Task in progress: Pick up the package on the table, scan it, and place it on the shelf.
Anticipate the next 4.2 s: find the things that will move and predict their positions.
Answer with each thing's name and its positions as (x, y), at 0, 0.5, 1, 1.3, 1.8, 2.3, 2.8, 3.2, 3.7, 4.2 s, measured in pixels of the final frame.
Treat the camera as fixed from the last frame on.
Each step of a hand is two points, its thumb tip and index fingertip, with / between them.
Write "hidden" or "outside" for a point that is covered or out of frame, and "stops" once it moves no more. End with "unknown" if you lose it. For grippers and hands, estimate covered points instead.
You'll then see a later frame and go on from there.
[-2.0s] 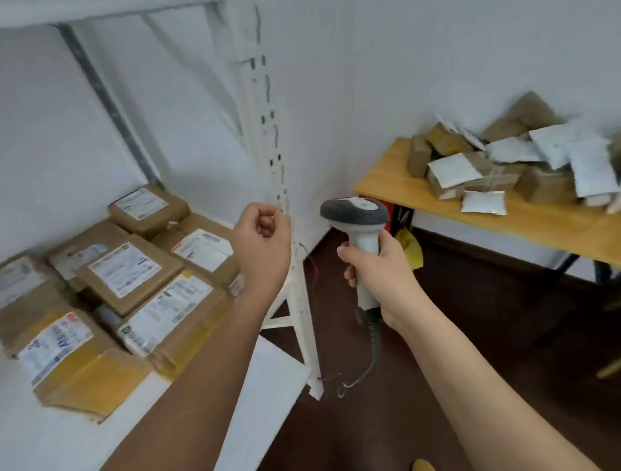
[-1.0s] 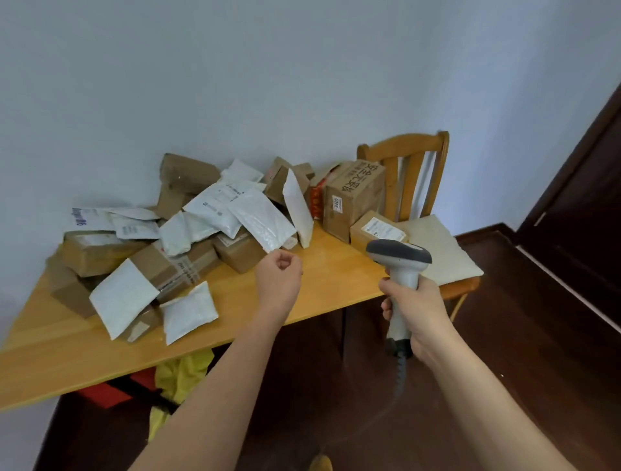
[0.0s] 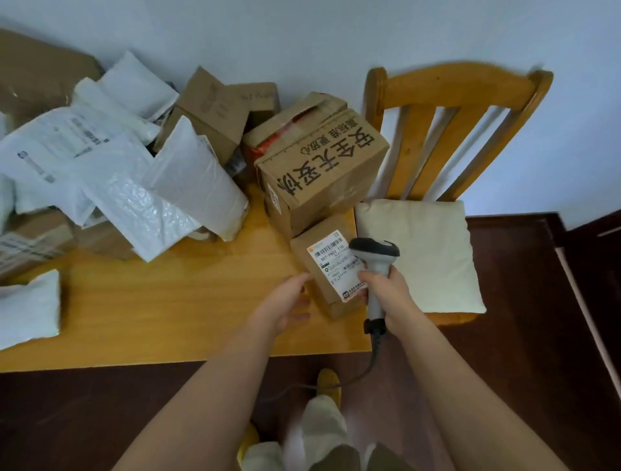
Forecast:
gray handheld barcode scanner: (376, 270) (314, 291) (3, 335) outside hidden hidden hidden hidden hidden hidden
small flat cardboard box with white label: (330, 266) (262, 302) (9, 290) outside outside outside hidden hidden hidden hidden
left hand: (315, 273)/(311, 277) (255, 300)/(256, 313) outside outside outside unknown
right hand: (360, 274)/(364, 267) (294, 301)/(303, 289) outside unknown

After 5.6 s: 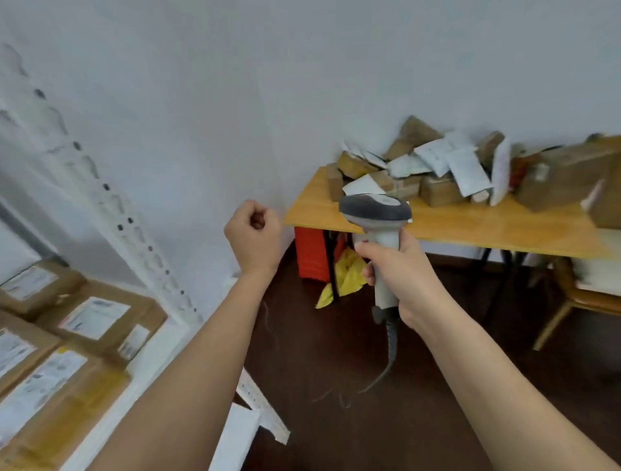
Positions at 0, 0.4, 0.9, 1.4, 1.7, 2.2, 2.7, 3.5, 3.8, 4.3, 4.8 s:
gray handheld barcode scanner: (381, 238) (548, 206) outside outside outside outside (614, 211) (592, 182) (572, 145) (605, 83) outside
large cardboard box with black Chinese lettering: (563, 175) (563, 175) (563, 175) (566, 177) (563, 186) (559, 218) (538, 236) (511, 231) (489, 196) (452, 145) (439, 148)
left hand: (267, 214)/(270, 224) (422, 176)/(424, 183) (536, 151)/(535, 146) (582, 164)/(552, 141) (581, 172)/(552, 146) (548, 220)/(555, 176) (527, 204)/(502, 218) (522, 205)/(512, 227) (499, 173)/(493, 195) (472, 146)/(447, 146) (462, 147)/(435, 153)
right hand: (356, 243)/(363, 234) (520, 205)/(529, 199) outside outside outside outside (601, 209)/(601, 211) (580, 181)/(582, 180) (564, 149)/(563, 144) (593, 81)/(590, 84) outside

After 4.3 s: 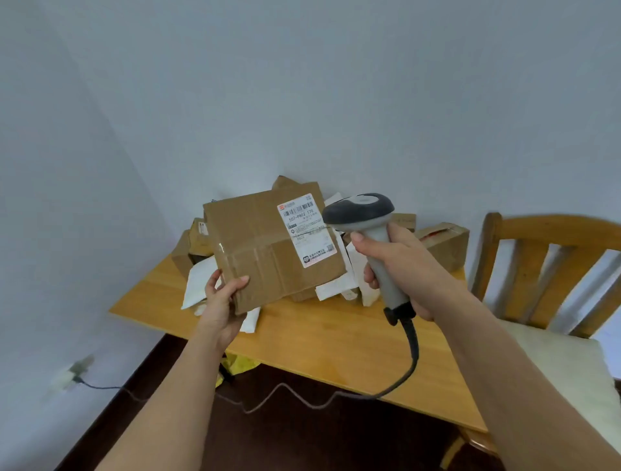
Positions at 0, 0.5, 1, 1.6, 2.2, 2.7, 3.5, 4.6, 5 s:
gray handheld barcode scanner: (372, 238) (406, 243) (417, 226) (200, 320) hidden hidden hidden hidden hidden
large cardboard box with black Chinese lettering: (275, 245) (258, 249) (262, 259) (99, 365) hidden hidden hidden hidden hidden
left hand: (248, 281)/(227, 269) (235, 279)/(216, 275) (239, 287)/(222, 285) (43, 450)/(65, 426) unknown
right hand: (349, 234)/(351, 236) (374, 234)/(376, 248) (395, 221)/(384, 233) (167, 344)/(178, 328) unknown

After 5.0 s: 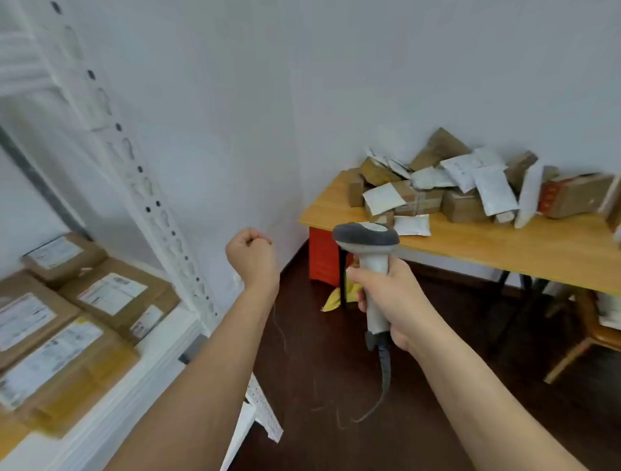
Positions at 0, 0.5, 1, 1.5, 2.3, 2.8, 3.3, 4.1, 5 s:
gray handheld barcode scanner: (372, 264) (527, 219) outside outside outside outside (589, 192) (559, 203) (535, 219)
cardboard box with red tape: (576, 194) (576, 194) (576, 194) (576, 194) (597, 196) (567, 240) (510, 241) (484, 245) (493, 255)
left hand: (263, 257)/(272, 244) (409, 203)/(421, 197) (512, 184)/(524, 181) (584, 177)/(584, 170) (598, 205)/(589, 186) (548, 239)/(567, 215) (514, 231)/(491, 225) (493, 239)/(450, 233) (503, 241)/(484, 253)
right hand: (347, 270)/(352, 263) (506, 215)/(509, 218) (614, 186)/(618, 188) outside outside outside (576, 192)/(576, 194) (546, 202)/(547, 204) (524, 218)/(524, 218)

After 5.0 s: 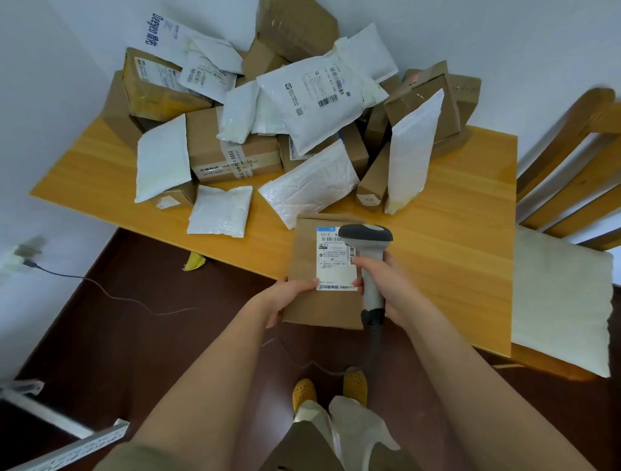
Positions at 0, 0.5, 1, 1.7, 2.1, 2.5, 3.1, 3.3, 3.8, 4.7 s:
gray handheld barcode scanner: (369, 257) (391, 224) (432, 118) (558, 84) outside (528, 218) hidden hidden hidden hidden
cardboard box with red tape: (328, 272) (325, 237) (286, 148) (284, 144) (284, 162) (217, 198) hidden hidden hidden hidden
left hand: (322, 281)/(305, 282) (320, 261)/(311, 256) (291, 175)/(283, 170) (285, 171)/(278, 165) (286, 192)/(278, 185) (216, 276)/(216, 247) unknown
right hand: (350, 257)/(355, 252) (374, 212)/(377, 213) (408, 96)/(396, 107) (535, 17)/(471, 69) outside/(510, 106) (432, 245)/(405, 204) unknown

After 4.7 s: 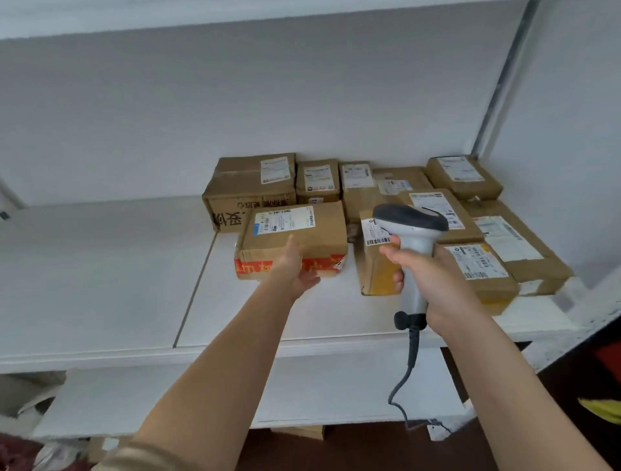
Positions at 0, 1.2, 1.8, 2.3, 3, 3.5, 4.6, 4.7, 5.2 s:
gray handheld barcode scanner: (414, 247) outside hidden hidden hidden hidden hidden hidden hidden
left hand: (298, 237)/(304, 254) outside outside unknown
right hand: (383, 245)/(389, 239) outside unknown

